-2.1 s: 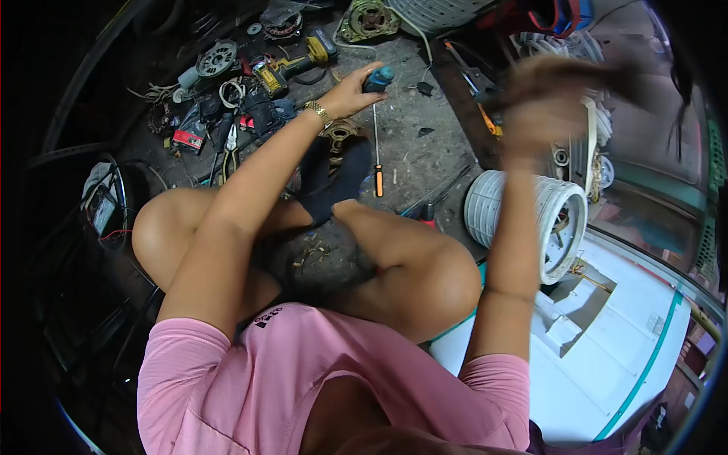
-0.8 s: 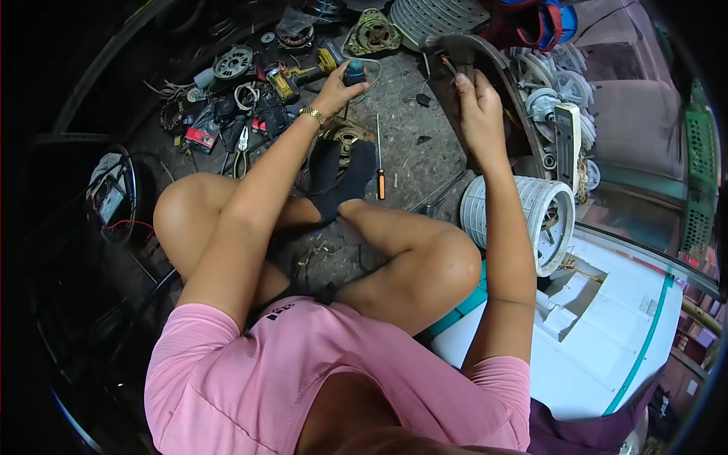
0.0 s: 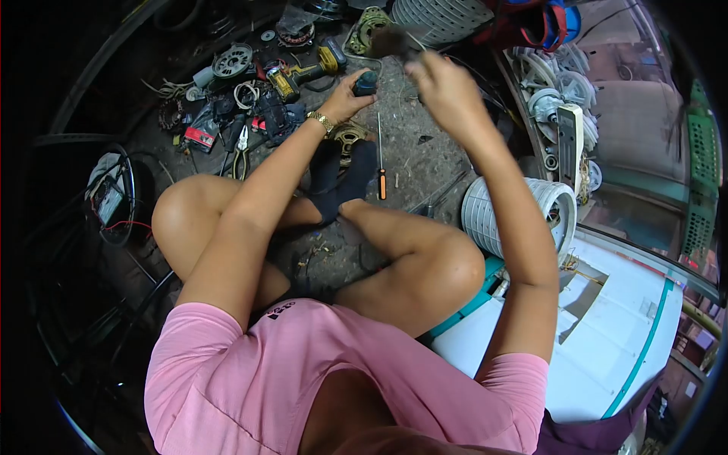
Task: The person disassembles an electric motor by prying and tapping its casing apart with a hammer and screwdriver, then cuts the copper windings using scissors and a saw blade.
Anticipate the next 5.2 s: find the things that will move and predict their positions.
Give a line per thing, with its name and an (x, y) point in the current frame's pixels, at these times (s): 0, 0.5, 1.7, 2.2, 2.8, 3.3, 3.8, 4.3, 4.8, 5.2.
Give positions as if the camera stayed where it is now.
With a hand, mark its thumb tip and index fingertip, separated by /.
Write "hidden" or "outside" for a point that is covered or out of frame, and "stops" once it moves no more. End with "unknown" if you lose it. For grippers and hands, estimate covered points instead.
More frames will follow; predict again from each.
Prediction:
claw hammer: (398, 45) (438, 19) (416, 163) (401, 175) (451, 143) (453, 132) (461, 127) (450, 161) (455, 149) (457, 141)
thick blue-handled screwdriver: (365, 83) (367, 86) (314, 95) (275, 150) stops
orange and black screwdriver: (382, 182) (382, 182) (382, 182) (392, 180) (415, 158) (417, 148) (421, 132) (419, 118) stops
left hand: (376, 99)/(379, 78) (376, 103)/(377, 78) (311, 108)/(306, 87) (340, 144)/(349, 124) (416, 160)/(416, 150) (417, 153)/(415, 142) (421, 137)/(416, 128) (421, 125)/(417, 119) (421, 129)/(419, 121) (420, 133)/(420, 123)
right hand: (409, 68)/(423, 67) (440, 36)/(442, 38) (402, 180)/(412, 176) (389, 187)/(400, 184) (421, 155)/(439, 153) (422, 144)/(439, 142) (455, 139)/(447, 144) (454, 179)/(453, 178) (504, 199)/(502, 199) (459, 158)/(450, 164)

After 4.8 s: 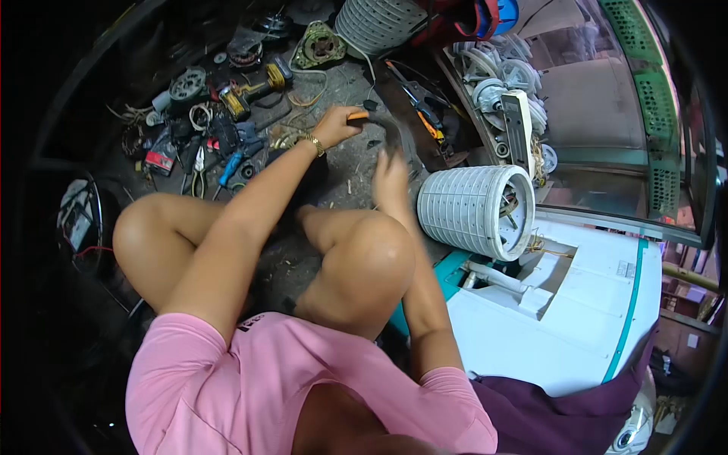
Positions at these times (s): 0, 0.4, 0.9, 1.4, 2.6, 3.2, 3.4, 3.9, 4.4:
claw hammer: (391, 136) (394, 131) (389, 134) (383, 144) (683, 349) (397, 137) (641, 250) (441, 138) (669, 313)
right hand: (446, 176)/(445, 177) (398, 146)/(391, 154) (399, 160)/(406, 163) (392, 156)/(391, 168) (528, 153)/(520, 152) (399, 151)/(395, 160) (536, 153)/(526, 163) (426, 156)/(415, 166) (544, 160)/(536, 158)

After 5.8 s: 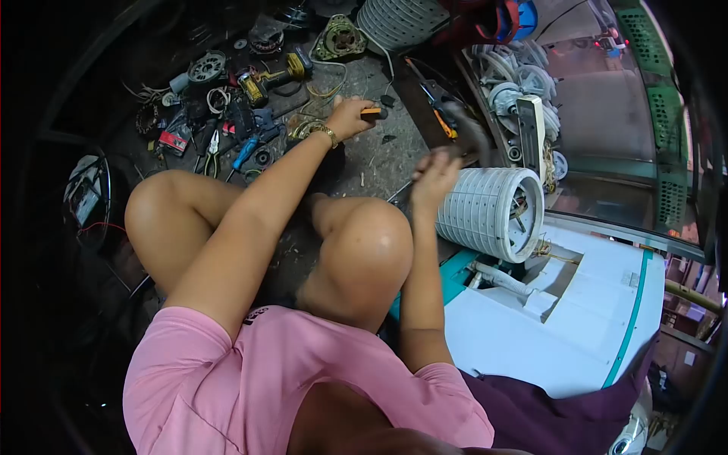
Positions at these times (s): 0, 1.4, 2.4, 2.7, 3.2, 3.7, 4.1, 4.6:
claw hammer: (466, 141) hidden hidden hidden hidden hidden (390, 237) (390, 237)
orange and black screwdriver: (372, 113) (361, 174) (361, 174) (400, 173) (430, 173) (337, 165) stops
motor casing with copper-wound stator: (305, 130) (305, 130) (305, 130) (312, 137) (310, 152) (334, 145) (322, 161) (325, 166)
red electric drill: hidden hidden hidden hidden (394, 236) (394, 236) (399, 232) (413, 246)
left hand: (372, 124)/(371, 115) (271, 108)/(271, 88) (265, 71)/(272, 51) (304, 119)/(286, 99) (310, 141)/(297, 123) (322, 163)/(333, 148) (316, 188)/(326, 169) (329, 154)/(329, 138)
right hand: (434, 149)/(426, 152) (365, 246)/(373, 238) (447, 188)/(458, 174) (362, 106)/(361, 98) (416, 180)/(422, 169) (381, 214)/(409, 206) (386, 239)/(414, 225) (400, 239)/(420, 234)

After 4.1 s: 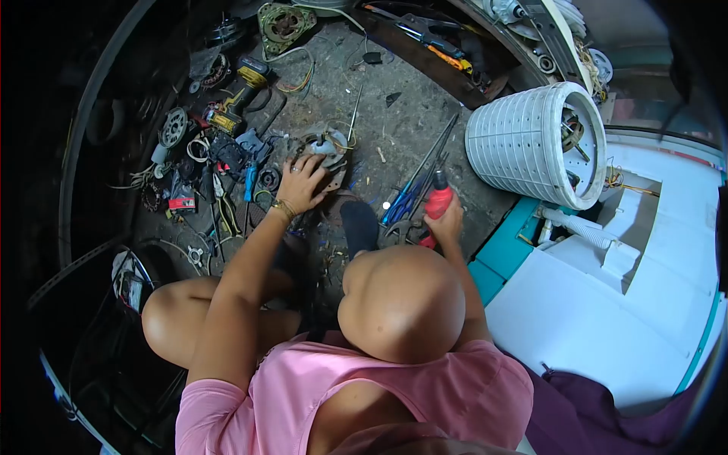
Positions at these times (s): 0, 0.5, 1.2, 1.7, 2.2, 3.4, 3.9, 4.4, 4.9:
claw hammer: (404, 229) (404, 229) (404, 229) (405, 234) (370, 151) hidden hidden (396, 196) (396, 196)
motor casing with copper-wound stator: (323, 157) (329, 162) (324, 162) (309, 166) (317, 163) stops
motor rotor with metal end cover: (326, 146) (326, 151) (315, 157) (299, 164) (293, 155) (250, 197) (272, 182) (595, 114) (570, 142)
red electric drill: (438, 202) (458, 214) (457, 222) stops
left hand: (323, 193)/(324, 170) (320, 152)/(312, 136) (317, 159)/(303, 151) (293, 165)/(284, 164) (289, 155)/(279, 157) (190, 270)/(240, 219) (244, 309)/(254, 266) (222, 150)/(224, 130) (317, 172)/(303, 158)
right hand: (428, 214)/(454, 188) (444, 207)/(465, 196) (396, 220)/(414, 212) (395, 250)/(408, 244) (380, 164)/(388, 157) (291, 381)/(217, 303) (282, 353)/(278, 239) (610, 130)/(621, 119) (561, 153)/(584, 153)

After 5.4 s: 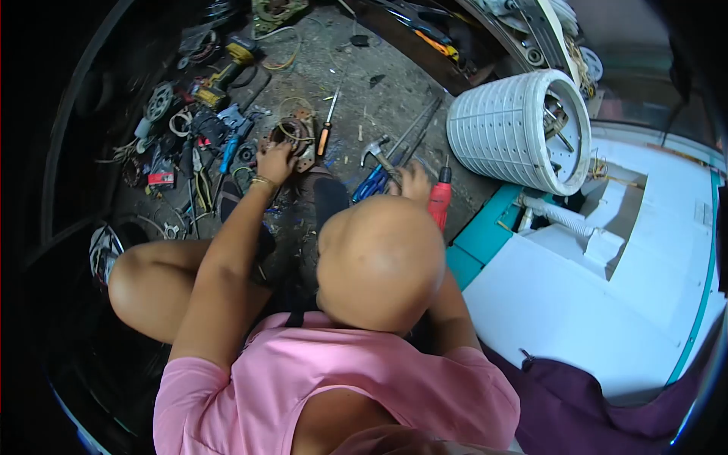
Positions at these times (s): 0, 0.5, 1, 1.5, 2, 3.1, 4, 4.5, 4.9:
claw hammer: (384, 163) (385, 161) (385, 161) (385, 161) hidden hidden (382, 162) (451, 44) (421, 29)
motor casing with copper-wound stator: (292, 139) (302, 133) (290, 133) (290, 133) (290, 133) (290, 133) (291, 128) (293, 113) (285, 135)
blue-handled scissors: (374, 184) (373, 183) (381, 187) (385, 215) (334, 129) (372, 120) (363, 125) stops
thin yellow motor lead wires: (293, 111) (293, 111) (297, 103) (271, 88) (277, 78) (389, 85) hidden hidden hidden
left hand: (295, 157)/(290, 147) (289, 134)/(286, 126) (297, 92)/(297, 100) (272, 90)/(272, 91) (276, 80)/(276, 81) (377, 93)/(380, 86) (301, 142)/(291, 138) (301, 131)/(293, 123) (289, 144)/(281, 137)
right hand: (397, 182)/(406, 171) (358, 197)/(379, 185) (368, 203)/(379, 204) (380, 244)/(383, 229) (334, 149)/(349, 126) (364, 119)/(369, 102) (390, 179)/(393, 165) (389, 80)/(388, 78) (405, 53)/(394, 57)

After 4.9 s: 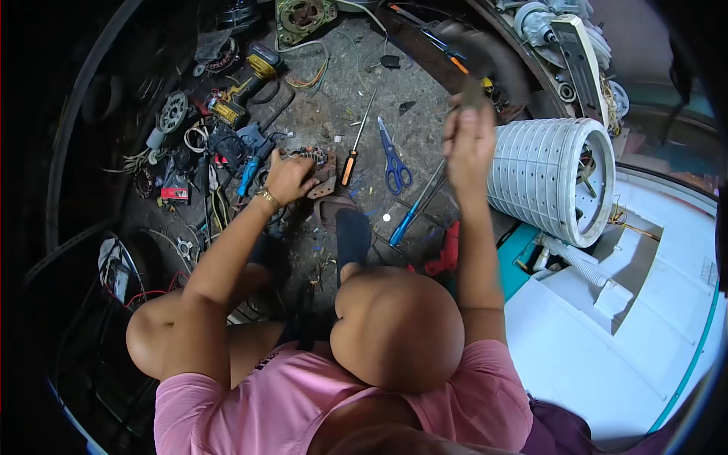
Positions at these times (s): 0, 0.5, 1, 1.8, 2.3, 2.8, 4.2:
claw hammer: (475, 80) (364, 150) (361, 157) (380, 132) stops
thick blue-handled screwdriver: (248, 176) (248, 176) (248, 176) (248, 176) (289, 161) (401, 226) (375, 218)
motor casing with copper-wound stator: (312, 168) (315, 159) (325, 163) (328, 167) (319, 167) (325, 169) (323, 155)
left hand: (315, 178)/(307, 169) (324, 175)/(314, 167) (331, 178)/(318, 162) (320, 175)/(314, 158) (276, 179)/(277, 165) (325, 184)/(319, 157) (331, 166)/(323, 162)
right hand: (459, 112)/(443, 111) (345, 170)/(358, 168) (357, 174)/(364, 167) (392, 230)/(414, 211) (377, 217)/(390, 192) (400, 233)/(404, 215) (368, 225)/(375, 212)

